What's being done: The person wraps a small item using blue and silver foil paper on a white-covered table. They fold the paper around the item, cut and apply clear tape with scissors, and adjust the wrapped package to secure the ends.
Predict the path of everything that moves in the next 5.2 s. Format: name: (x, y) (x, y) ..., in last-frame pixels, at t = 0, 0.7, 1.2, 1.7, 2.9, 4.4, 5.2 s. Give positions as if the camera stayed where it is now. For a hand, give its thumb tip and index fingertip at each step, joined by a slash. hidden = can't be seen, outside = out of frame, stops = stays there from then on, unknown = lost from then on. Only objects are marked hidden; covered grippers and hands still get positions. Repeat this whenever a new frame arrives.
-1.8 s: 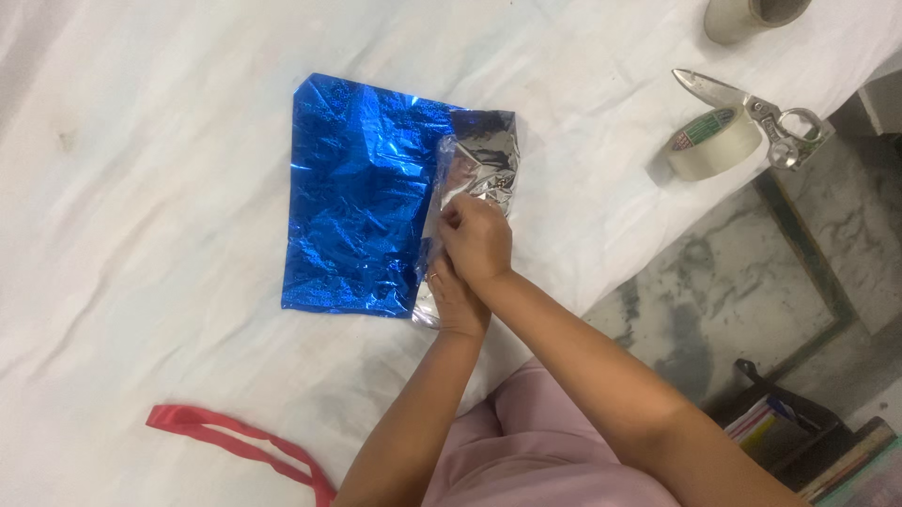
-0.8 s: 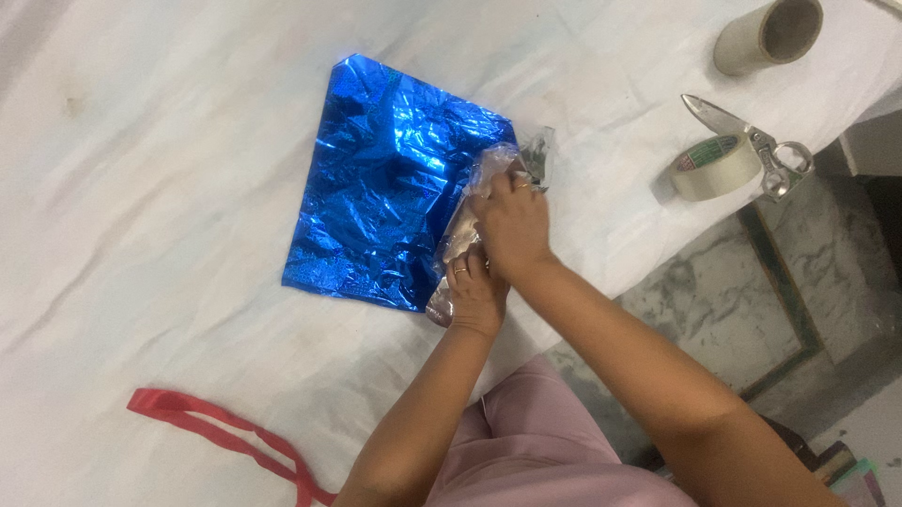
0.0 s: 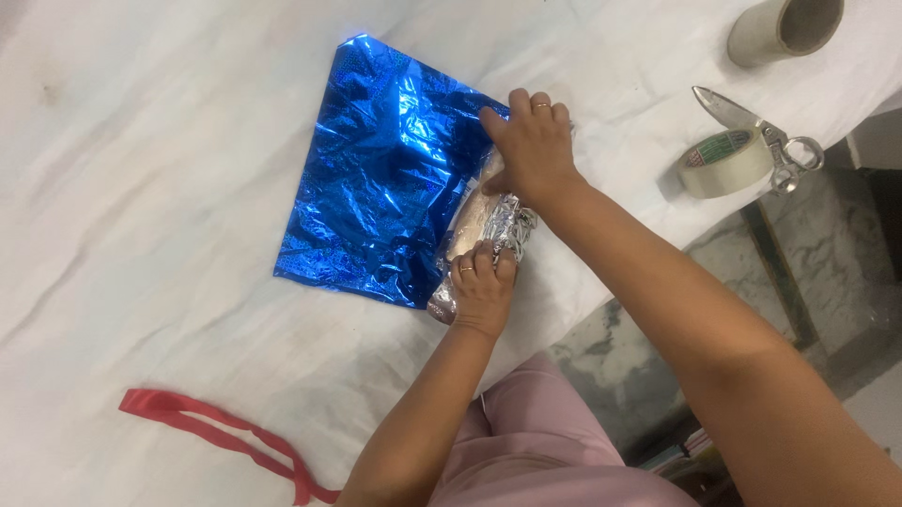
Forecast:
blue and silver foil paper: (411, 183) (414, 189) (422, 194) (428, 198) (416, 207) (478, 224) (469, 236)
left hand: (508, 259)/(505, 249) (503, 269)/(484, 245) (505, 272)/(477, 245) (508, 277)/(469, 244) (315, 203)/(282, 184) (479, 277)/(471, 258) (511, 276)/(504, 250)
right hand: (492, 191)/(487, 121) (523, 182)/(544, 151) (487, 144)/(522, 100) (530, 91)/(537, 71) (438, 260)/(466, 197) (456, 253)/(460, 198) (497, 231)/(475, 198)

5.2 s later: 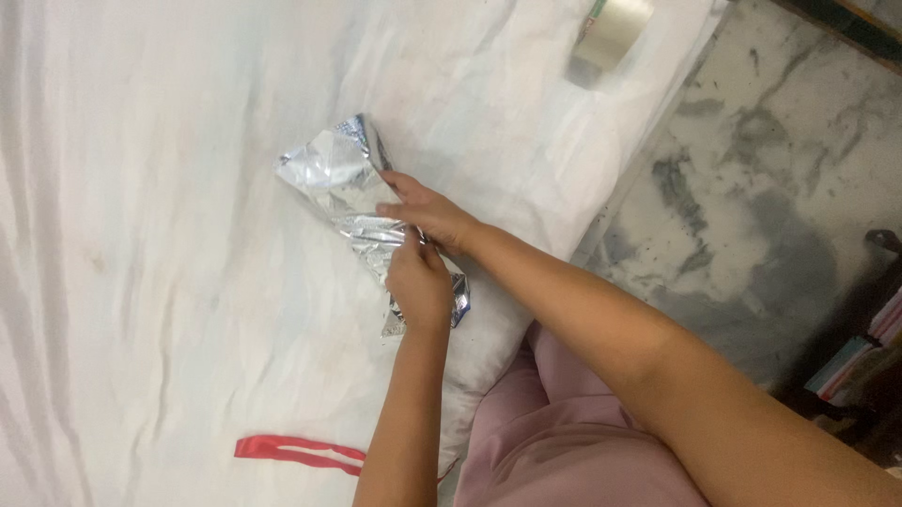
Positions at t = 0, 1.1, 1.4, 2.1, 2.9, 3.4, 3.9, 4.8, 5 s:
blue and silver foil paper: (366, 218) (414, 202) (402, 178) (389, 191) (397, 183) (391, 180) (388, 183) outside hidden
left hand: (426, 243)/(412, 219) (463, 263)/(423, 223) (437, 230)/(384, 190) (428, 222)/(393, 180) (422, 221)/(409, 189) (409, 248)/(345, 184) (381, 312)/(365, 298) outside outside
right hand: (381, 205)/(376, 178) (462, 179)/(469, 180) (455, 157)/(465, 148) (379, 59)/(397, 54) (423, 195)/(354, 185) (400, 169)/(355, 175) (412, 192)/(373, 140) outside unknown

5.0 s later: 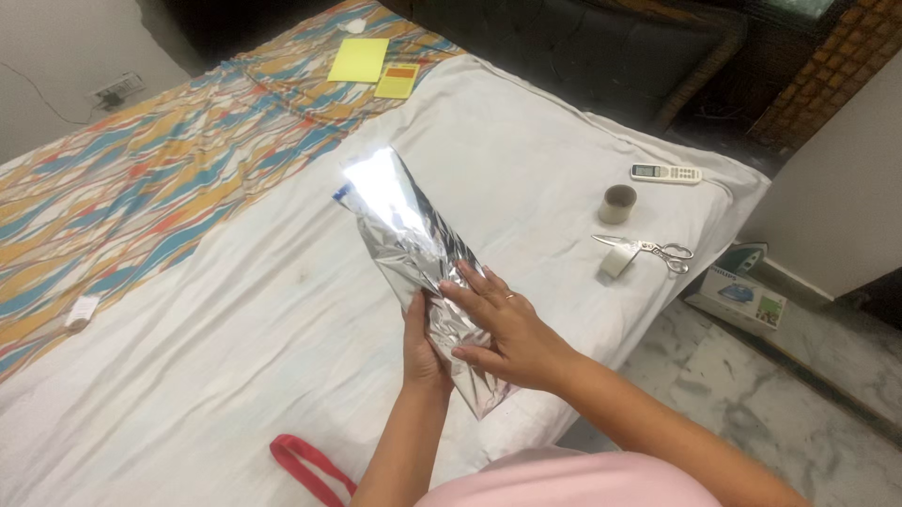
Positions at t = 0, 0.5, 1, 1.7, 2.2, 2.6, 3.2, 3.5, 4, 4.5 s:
blue and silver foil paper: (427, 275) (371, 258) (327, 269) (365, 271) (381, 286) (386, 290) (364, 273) (390, 267) (593, 286) (762, 338)
left hand: (416, 292)/(432, 269) (367, 295)/(386, 260) (314, 282)/(360, 247) (318, 277)/(376, 236) (336, 286)/(396, 246) (341, 287)/(410, 253) (339, 274)/(369, 253) (387, 282)/(369, 259) (606, 338)/(558, 291) (673, 327)/(654, 288)
right hand: (454, 353)/(444, 286) (426, 372)/(381, 321) (428, 389)/(416, 325) (450, 349)/(414, 338) (435, 374)/(406, 367) (428, 375)/(405, 368) (486, 365)/(468, 356) (553, 365)/(535, 350) (619, 384)/(669, 253) (779, 435)/(849, 309)

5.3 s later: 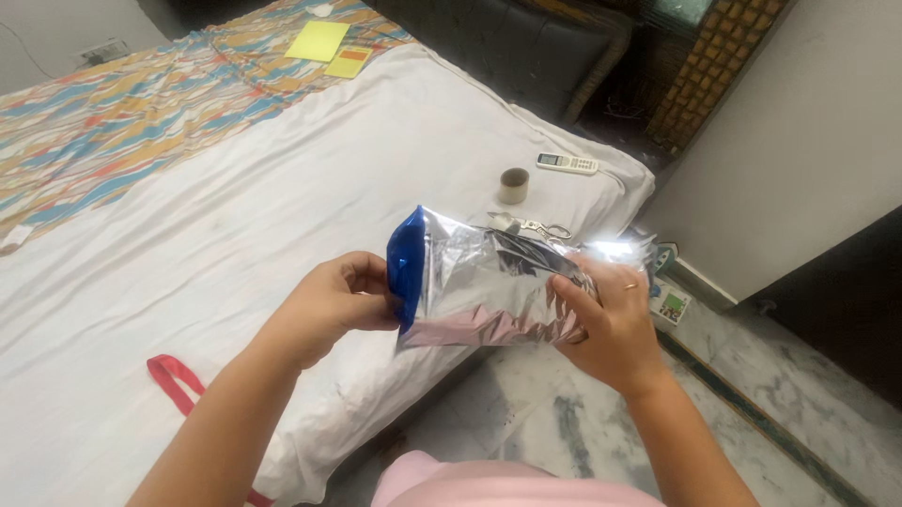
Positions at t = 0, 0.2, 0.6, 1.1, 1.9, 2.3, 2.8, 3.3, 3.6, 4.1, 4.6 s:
blue and silver foil paper: (510, 282) (511, 281) (502, 278) (482, 266) (358, 213) (362, 232) (348, 242) (383, 256) (379, 275) (393, 300) (399, 297)
left hand: (393, 301)/(401, 281) (388, 316)/(394, 283) (369, 323)/(389, 294) (354, 320)/(361, 291) (237, 204)/(234, 184) (197, 163)/(187, 155) (240, 213)/(229, 192) (347, 263)/(315, 233) (367, 267)/(348, 273) (395, 298)/(376, 294) (395, 291)/(386, 287)
right hand: (549, 322)/(555, 279) (557, 312)/(552, 277) (553, 308)/(541, 278) (512, 277)/(506, 270) (405, 241)/(384, 230) (408, 247)/(359, 222) (376, 266)/(351, 212) (386, 264)/(399, 237) (382, 274)/(391, 267) (399, 305)/(406, 280) (419, 288)/(424, 275)

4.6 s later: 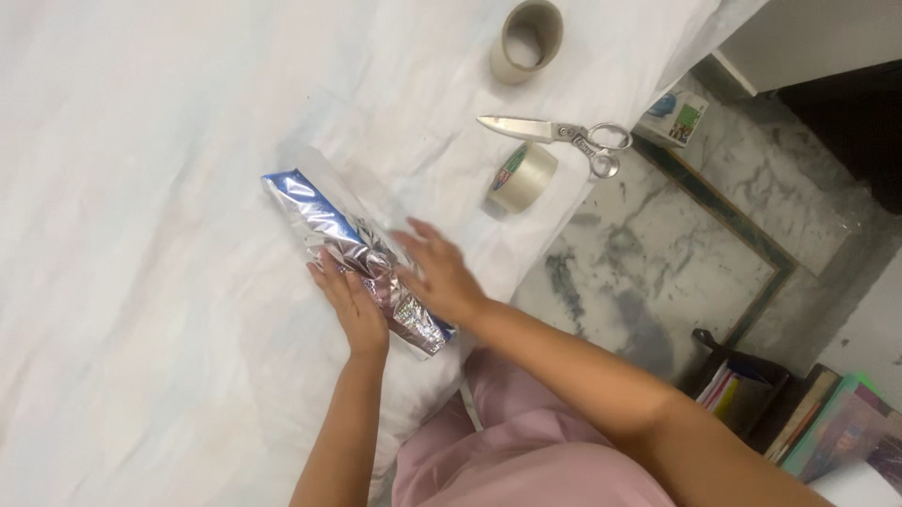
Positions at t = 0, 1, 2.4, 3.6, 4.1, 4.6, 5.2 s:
clear tape roll: (521, 177) (525, 193) hidden (622, 203) (546, 173) (523, 175) (498, 170)
metal scissors: (560, 132) (560, 132) (560, 132) (560, 132) (569, 148) (555, 153) (607, 123)
left hand: (351, 274)/(324, 250) (422, 266)/(396, 245) unknown
right hand: (399, 270)/(396, 232) (528, 194)/(535, 193) outside (554, 232)/(546, 228) (595, 193)/(584, 170) (595, 178)/(593, 174) (661, 137)/(655, 103)

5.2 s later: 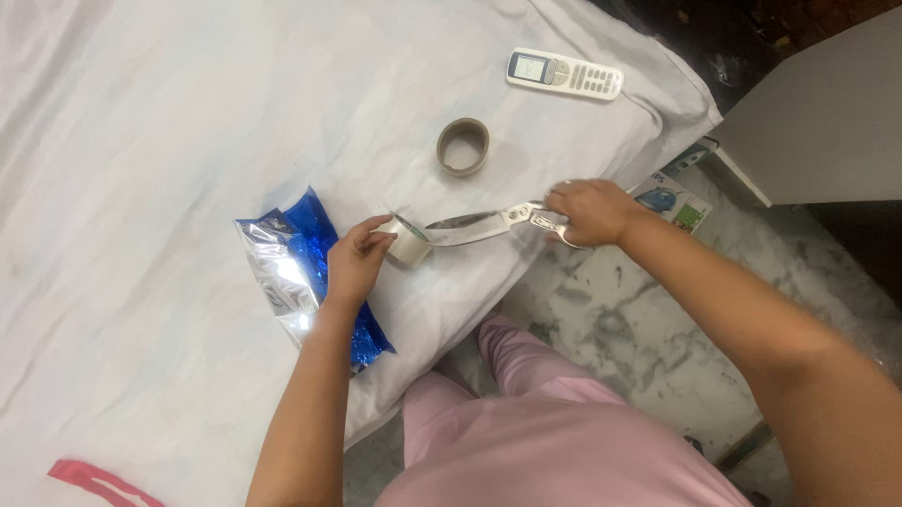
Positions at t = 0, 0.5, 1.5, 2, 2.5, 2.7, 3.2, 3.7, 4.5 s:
clear tape roll: (406, 241) (402, 240) (401, 242) (406, 215) (402, 239) (406, 240) (434, 198) stops
metal scissors: (516, 215) (464, 189) (450, 203) (487, 225) (475, 253) (482, 247) (517, 208) (519, 188) (495, 151)
left hand: (387, 243)/(388, 219) (381, 241)/(381, 216) (371, 230)/(363, 209) (358, 226)/(340, 205) (356, 248)/(328, 227) (356, 266)/(326, 243) (389, 265)/(375, 240) (396, 272)/(384, 250) (409, 272)/(384, 245)
right hand: (545, 237)/(548, 209) (504, 207)/(497, 177) (503, 193)/(497, 192) (505, 256)/(528, 242) (500, 287)/(518, 262) (508, 279)/(524, 252) (531, 248)/(558, 243) (534, 220)/(551, 215) (522, 195)/(531, 171)

